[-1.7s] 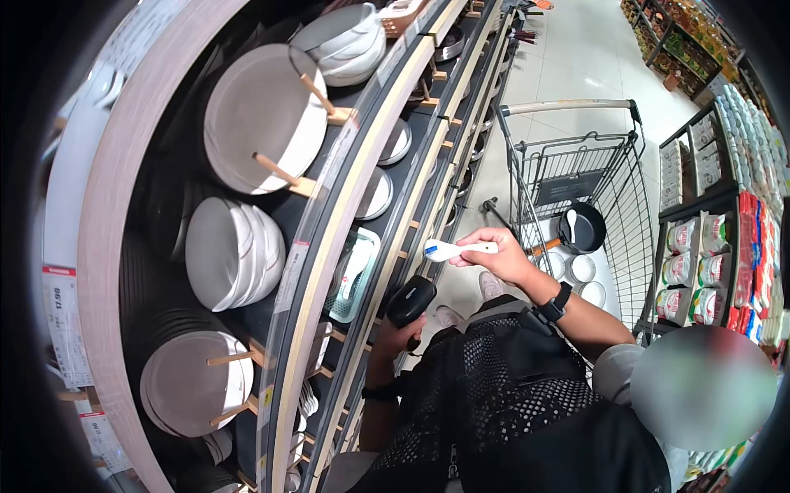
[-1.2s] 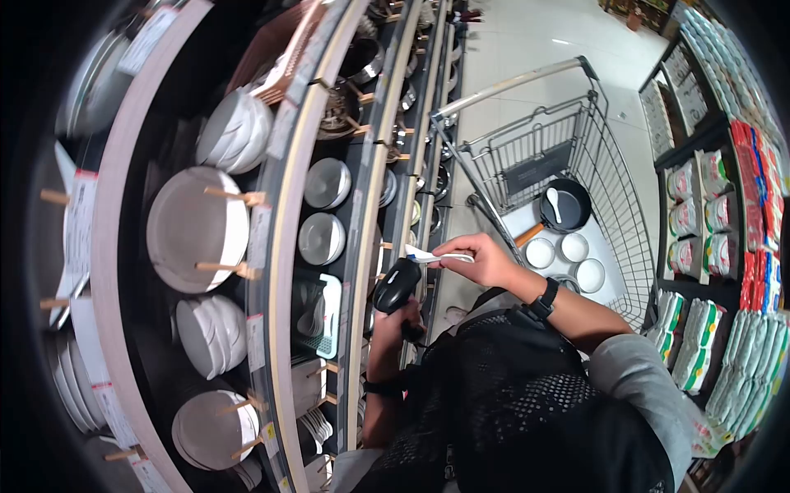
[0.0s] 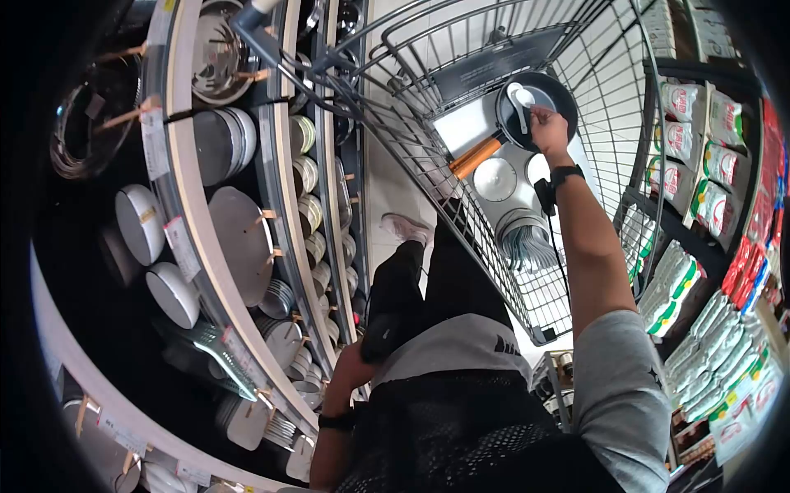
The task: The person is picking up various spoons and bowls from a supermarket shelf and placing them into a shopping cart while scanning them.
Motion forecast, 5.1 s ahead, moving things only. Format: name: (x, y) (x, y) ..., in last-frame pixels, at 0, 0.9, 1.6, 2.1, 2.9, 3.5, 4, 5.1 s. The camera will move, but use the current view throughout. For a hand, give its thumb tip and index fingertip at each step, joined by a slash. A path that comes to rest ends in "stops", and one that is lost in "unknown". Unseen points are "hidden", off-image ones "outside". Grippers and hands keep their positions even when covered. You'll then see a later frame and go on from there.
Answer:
black handheld barcode scanner: (380, 338) (387, 340) (357, 370) (350, 386) (359, 397) (314, 405) (233, 445) (219, 346)
white ceramic soup spoon: hidden hidden hidden hidden hidden (243, 324) (245, 318) (432, 118)
left hand: (385, 357)/(377, 341) (393, 358)/(387, 343) (373, 377)/(364, 361) (362, 397)/(354, 381) (369, 403)/(367, 393) (328, 413)/(323, 407) (262, 455)/(253, 446) (266, 365)/(255, 354)
right hand: (534, 111)/(534, 104) (514, 115)/(529, 108) (494, 193)/(493, 189) (263, 434)/(259, 425) (275, 407)/(265, 399) (229, 426)/(225, 422) (238, 478)/(237, 476) (526, 167)/(505, 147)

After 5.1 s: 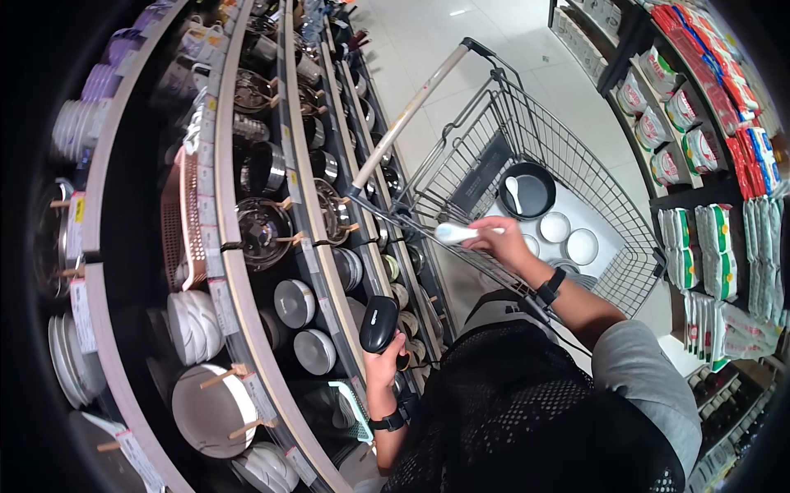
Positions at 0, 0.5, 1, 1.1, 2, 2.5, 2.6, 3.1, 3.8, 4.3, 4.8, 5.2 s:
black handheld barcode scanner: (379, 324) (429, 343) (456, 387) (459, 389) (454, 397) (477, 433) (487, 439) (511, 453) (490, 445) (482, 445) (425, 476) (386, 466)
white ceramic soup spoon: (464, 233) (526, 206) (519, 198) (520, 199) (525, 210) stops
left hand: (402, 333)/(397, 328) (439, 350)/(432, 346) (467, 389)/(461, 391) (470, 391)/(463, 393) (465, 399)/(460, 398) (486, 434)/(487, 435) (495, 439)/(496, 442) (518, 449)/(519, 452) (498, 443)/(499, 445) (491, 444)/(492, 445) (438, 480)/(435, 477) (403, 468)/(399, 466)
right hand: (480, 226)/(471, 223) (532, 200)/(528, 202) (520, 203)/(521, 200) (520, 207)/(521, 203) (520, 227)/(522, 216) (412, 384)/(407, 385) (389, 430)/(383, 431) (383, 444)/(375, 439) (382, 446)/(379, 441) (375, 451)/(366, 446) (386, 452)/(375, 452) (386, 445)/(374, 443)

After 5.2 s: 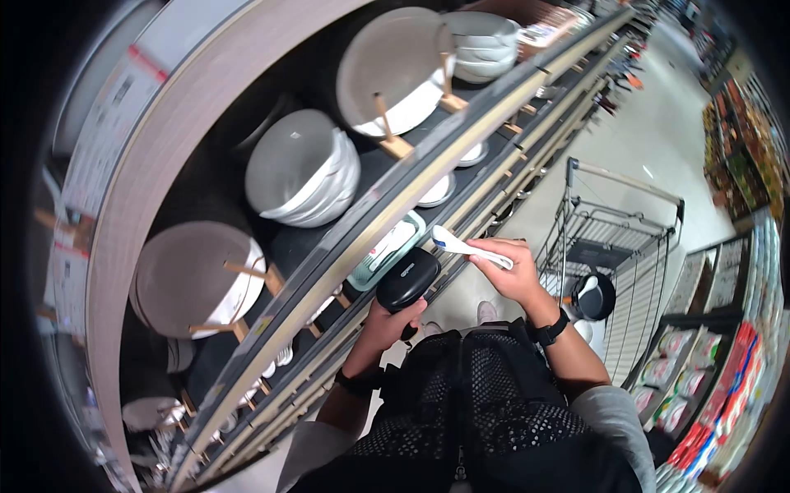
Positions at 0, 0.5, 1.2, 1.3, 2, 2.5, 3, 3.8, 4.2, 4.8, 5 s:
black handheld barcode scanner: (407, 280) (481, 227) (487, 232) (482, 236) (441, 301) (430, 331) (424, 336) (397, 350) (384, 365) (375, 383) (371, 380)
white ceramic soup spoon: (468, 249) (506, 229) (604, 268) (604, 275) (589, 280) stops
left hand: (423, 301)/(421, 295) (491, 253)/(487, 247) (493, 251)/(490, 250) (488, 257)/(485, 255) (448, 311)/(447, 312) (437, 342)/(433, 340) (434, 345)/(424, 339) (409, 360)/(407, 364) (393, 375)/(395, 373) (384, 388)/(382, 388) (382, 384)/(379, 384)
right hand: (473, 256)/(469, 240) (553, 236)/(552, 220) (634, 269)/(632, 261) (632, 273)/(630, 266) (600, 271)/(600, 266) (593, 271)/(598, 267) (590, 271)/(597, 270) (569, 262)/(569, 256) (378, 270)/(381, 262) (376, 268)/(373, 254) (370, 261)/(372, 246)

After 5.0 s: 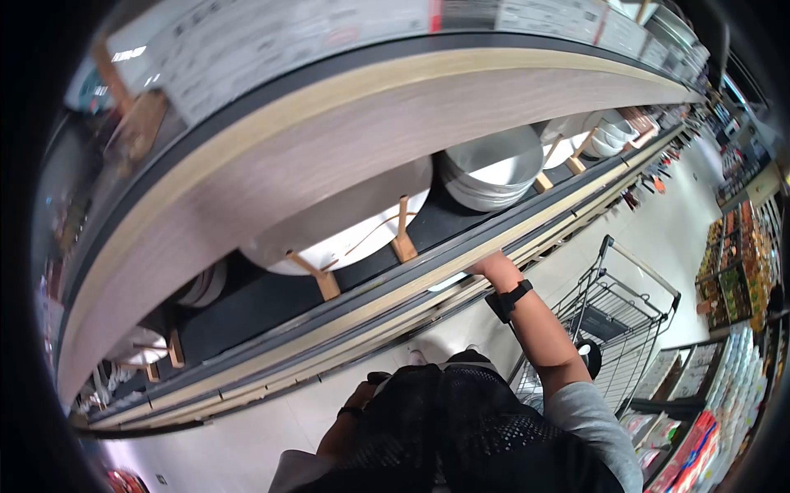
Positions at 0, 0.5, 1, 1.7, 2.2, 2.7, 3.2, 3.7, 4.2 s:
black handheld barcode scanner: (378, 377) (397, 346) (453, 318) (562, 257) (590, 245) (602, 249) (510, 291) (475, 324) (477, 327)
white ceramic soup spoon: hidden hidden (526, 249) (611, 260) (631, 252) (634, 263) (617, 328) (603, 324) (601, 328)
left hand: (390, 383)/(383, 383) (401, 357)/(400, 351) (458, 336)/(457, 327) (565, 277)/(563, 269) (590, 266)/(590, 260) (602, 265)/(603, 262) (511, 305)/(506, 303) (480, 335)/(472, 330) (481, 340)/(475, 339)
right hand: (448, 250)/(451, 237) (468, 250)/(466, 235) (531, 254)/(530, 246) (617, 266)/(617, 258) (636, 256)/(636, 249) (643, 271)/(642, 263) (623, 327)/(623, 325) (600, 326)/(605, 321) (590, 331)/(598, 323)

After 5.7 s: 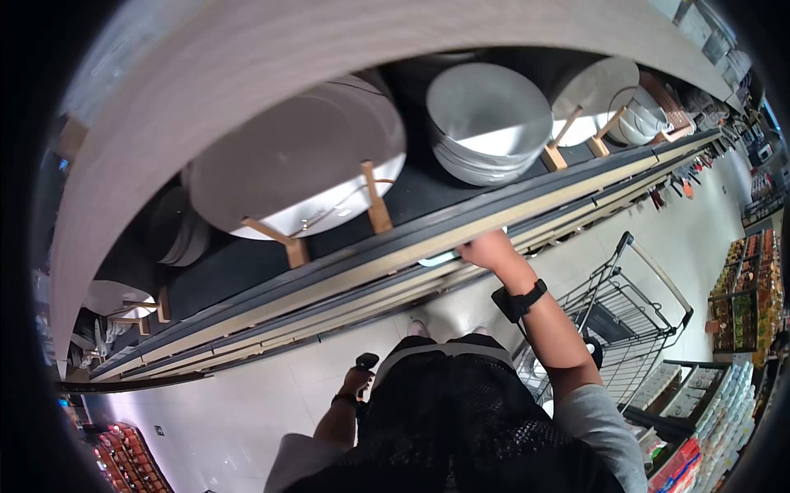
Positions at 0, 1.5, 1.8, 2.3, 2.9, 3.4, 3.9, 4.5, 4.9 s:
black handheld barcode scanner: (367, 361) (454, 308) (541, 261) (579, 261) (584, 258) (615, 268) (590, 280) (527, 288) (525, 293)
white ceramic soup spoon: hidden (538, 273) (565, 277) (579, 274) (575, 268) (589, 285) (601, 343) (597, 341) (594, 343)
left hand: (374, 374)/(371, 376) (453, 322)/(458, 308) (540, 284)/(540, 276) (577, 283)/(578, 273) (584, 281)/(585, 264) (613, 288)/(612, 278) (589, 297)/(588, 292) (528, 304)/(526, 299) (527, 308)/(525, 305)
right hand: (460, 239)/(457, 226) (559, 275)/(559, 268) (599, 285)/(600, 279) (625, 284)/(627, 282) (631, 274)/(633, 273) (646, 296)/(648, 298) (634, 337)/(634, 337) (607, 332)/(611, 331) (598, 333)/(606, 328)

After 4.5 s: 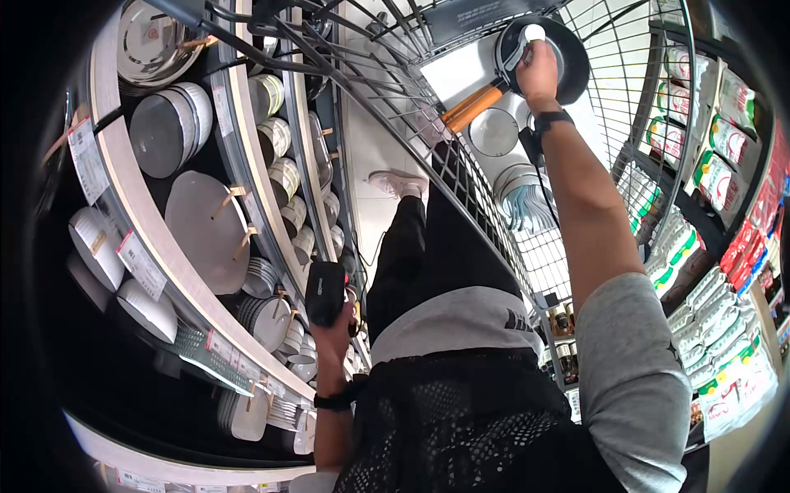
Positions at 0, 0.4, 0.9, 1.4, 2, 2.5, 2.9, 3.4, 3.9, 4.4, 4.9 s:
black handheld barcode scanner: (326, 293) (334, 290) (344, 292) (348, 298) (334, 325) (336, 377) (344, 391) (347, 381) (339, 401) (339, 422) (304, 435)
white ceramic soup spoon: (532, 39) (532, 42) (532, 41) (532, 40) (530, 57) stops
left hand: (349, 301)/(343, 296) (356, 296)/(351, 297) (366, 301)/(360, 297) (369, 302)/(364, 305) (357, 330)/(349, 329) (350, 380)/(349, 379) (356, 392)/(357, 391) (359, 385)/(351, 380) (349, 404)/(342, 398) (348, 428)/(339, 416) (322, 440)/(312, 434)
right hand: (525, 52)/(528, 45) (514, 62)/(516, 40) (517, 63)/(514, 40) (519, 67)/(521, 40) (502, 139)/(492, 136) outside outside outside (265, 407)/(257, 402) (256, 401)/(245, 393) (282, 463)/(271, 464)

